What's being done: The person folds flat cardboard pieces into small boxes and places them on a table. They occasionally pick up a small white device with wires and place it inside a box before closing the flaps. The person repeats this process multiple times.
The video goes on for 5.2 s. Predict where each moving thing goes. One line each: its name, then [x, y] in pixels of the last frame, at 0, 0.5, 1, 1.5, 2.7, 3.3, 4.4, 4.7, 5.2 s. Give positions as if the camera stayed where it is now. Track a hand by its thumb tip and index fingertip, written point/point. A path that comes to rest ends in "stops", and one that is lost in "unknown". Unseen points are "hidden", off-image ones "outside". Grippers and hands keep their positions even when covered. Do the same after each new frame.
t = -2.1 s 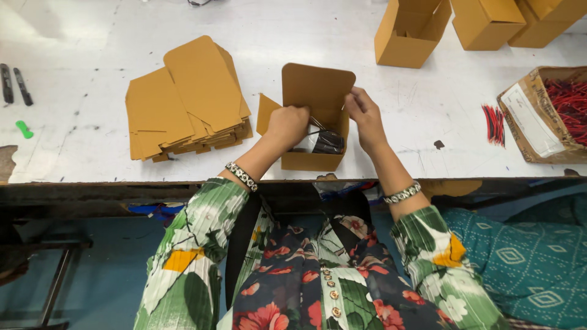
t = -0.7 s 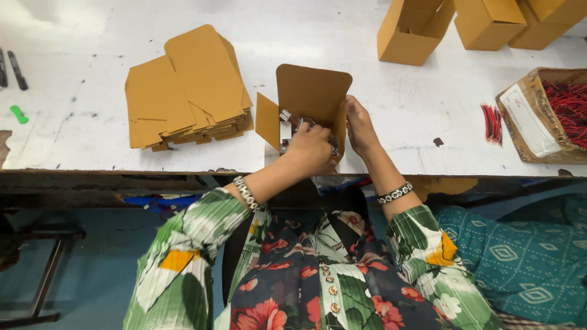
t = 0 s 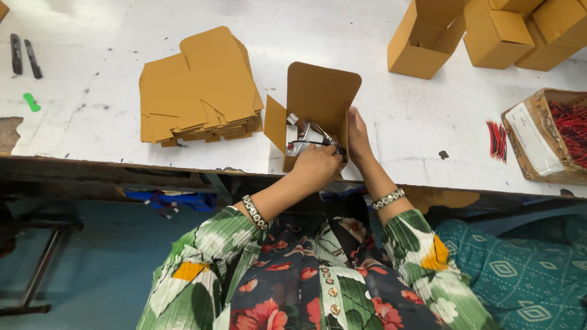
brown cardboard box: [316, 126] [306, 135] [306, 145] [309, 140] [308, 146] [310, 157] [305, 159] [303, 159] [299, 159]
white and black device with wires: [310, 138] [303, 147] [298, 149] [298, 149] hidden hidden hidden hidden hidden
left hand: [341, 169]/[334, 165] [311, 180]/[306, 172] [300, 167]/[283, 130] [298, 142]/[292, 128] [306, 145]/[288, 121] [294, 142]/[298, 140] [293, 176]/[298, 157] [287, 179]/[295, 169] [284, 181]/[294, 172]
right hand: [353, 112]/[337, 112] [333, 132]/[330, 125] [317, 142]/[320, 123] [322, 136]/[330, 112] [320, 135]/[322, 120] [345, 142]/[334, 138] [319, 177]/[311, 156] [321, 177]/[310, 164] [320, 180]/[309, 167]

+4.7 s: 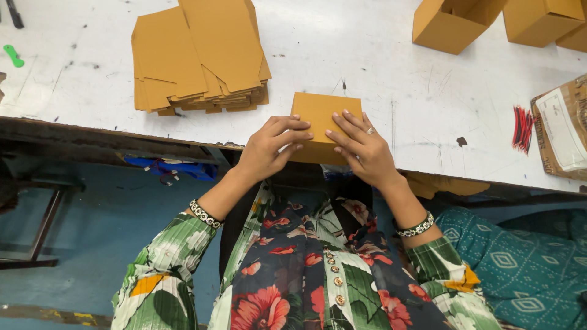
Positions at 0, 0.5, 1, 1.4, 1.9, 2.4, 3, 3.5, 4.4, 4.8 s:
brown cardboard box: [326, 126] [318, 123] [336, 107] [410, 99] [461, 84] outside outside outside outside outside
folding brown cardboard box blank: [197, 52] [197, 52] [197, 52] [197, 52] [197, 52] [197, 52] [197, 52] [197, 52] [206, 6] [212, 45]
left hand: [300, 146]/[310, 135] [297, 147]/[308, 139] [299, 159]/[308, 146] [302, 137]/[320, 123] [345, 120]/[340, 99] [352, 147]/[346, 123] [360, 148]/[355, 126] [336, 113]/[333, 97] [164, 33]/[156, 34] [200, 121]/[191, 104]
right hand: [336, 146]/[327, 131] [335, 149]/[325, 134] [327, 158]/[328, 145] [337, 157]/[341, 134] [403, 126]/[442, 108] outside [552, 18]/[574, 15] [381, 141]/[380, 135] [360, 149]/[361, 144] [358, 150]/[359, 145]

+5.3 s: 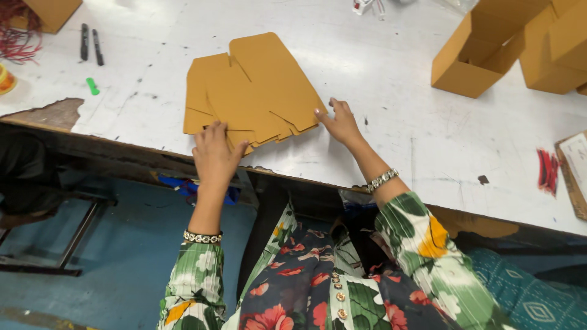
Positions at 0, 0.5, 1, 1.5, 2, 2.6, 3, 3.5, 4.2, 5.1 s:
folding brown cardboard box blank: [257, 92] [280, 80] [419, 168] [352, 203] [338, 219] [328, 218] [328, 222] [326, 233] [328, 234] [336, 239]
left hand: [246, 143]/[223, 124] [246, 118]/[235, 100] [327, 153]/[324, 127] [320, 193]/[318, 178] [308, 215]/[304, 204] [331, 222]/[330, 208] [352, 209]/[356, 196] [327, 220]/[324, 218] [337, 217]/[333, 219] [316, 224]/[324, 200]
right hand: [314, 111]/[327, 101] [331, 125]/[340, 108] [471, 163]/[493, 143] [380, 194]/[394, 173] [367, 214]/[375, 195] [347, 248]/[368, 184] [339, 241]/[359, 186] [341, 253]/[365, 199] [351, 227]/[366, 196] [361, 231]/[373, 200]

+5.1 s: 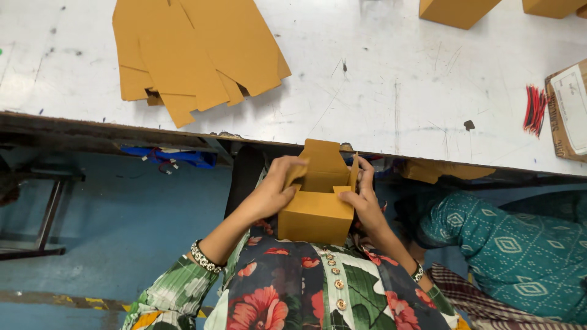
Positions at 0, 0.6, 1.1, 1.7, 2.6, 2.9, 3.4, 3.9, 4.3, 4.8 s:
folding brown cardboard box blank: [317, 200] [320, 204] [319, 207] [318, 206] [318, 206] [318, 206] [300, 201] [297, 222] [457, 90] [479, 38]
left hand: [295, 188]/[302, 161] [314, 214]/[310, 192] [310, 200]/[306, 191] [307, 204]/[303, 198] [307, 206]/[305, 172] [311, 206]/[311, 173] [277, 187]/[283, 173] [241, 183]/[253, 183] [245, 148]/[239, 128] [214, 114]/[198, 87]
right hand: [343, 192]/[356, 157] [352, 214]/[346, 176] [342, 199]/[333, 199] [349, 207]/[337, 199] [318, 202]/[317, 172] [321, 202]/[318, 170] [340, 201]/[333, 185] [352, 189]/[346, 170] [437, 144]/[451, 132] [440, 45]/[472, 10]

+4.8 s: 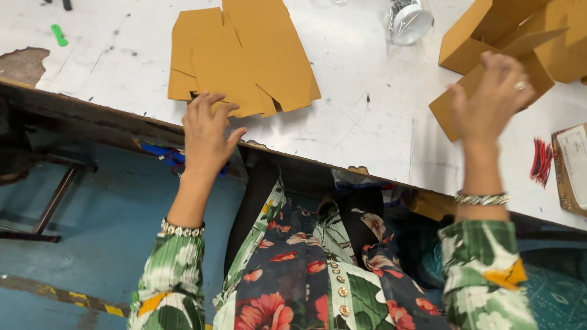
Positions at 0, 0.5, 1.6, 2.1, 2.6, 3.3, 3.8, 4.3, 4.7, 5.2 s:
folding brown cardboard box blank: [486, 92] [475, 107] stops
folding brown cardboard box blank: [252, 55] [248, 34] [344, 197] [325, 205] [312, 216] [323, 219] [321, 217] [324, 215] [323, 219] [322, 220]
left hand: [242, 132]/[233, 107] [217, 55]/[214, 55] [305, 183]/[299, 159] [325, 207]/[326, 184] [333, 198]/[329, 192] [301, 195]/[305, 172] [302, 201]/[296, 157] [326, 238]/[332, 215] [306, 191]/[311, 181] [310, 214]/[311, 181]
right hand: [450, 93]/[479, 67] [379, 157]/[388, 134] [376, 180]/[380, 173] [354, 204]/[357, 173] [344, 226]/[352, 177] [355, 218]/[355, 188] [349, 219]/[355, 185] [352, 220]/[355, 187] [361, 209]/[352, 184] [362, 203]/[348, 189]

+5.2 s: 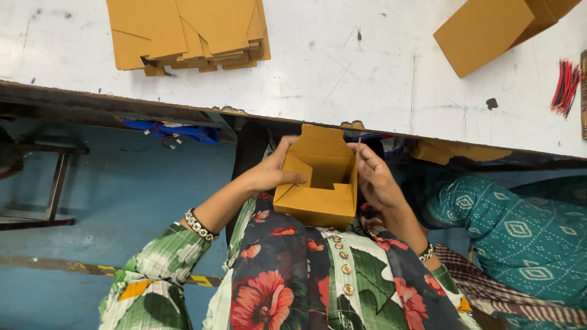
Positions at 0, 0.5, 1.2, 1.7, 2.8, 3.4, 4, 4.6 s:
folding brown cardboard box blank: [318, 182] [321, 184] [318, 191] [317, 193] [460, 59] [503, 39] stops
folding brown cardboard box blank: [185, 27] [185, 27] [185, 27] [185, 27] [185, 27] outside outside [374, 147]
left hand: [305, 176]/[304, 140] [301, 152]/[311, 144] [311, 186]/[310, 155] [312, 171]/[313, 157] [220, 104]/[211, 86] [178, 59]/[164, 29] outside [309, 128]/[310, 129]
right hand: [361, 160]/[346, 146] [332, 179]/[333, 148] [324, 191]/[322, 154] [331, 189]/[323, 152] [447, 95]/[463, 89] [403, 124]/[444, 96] [392, 129]/[410, 110] [358, 136]/[436, 79]

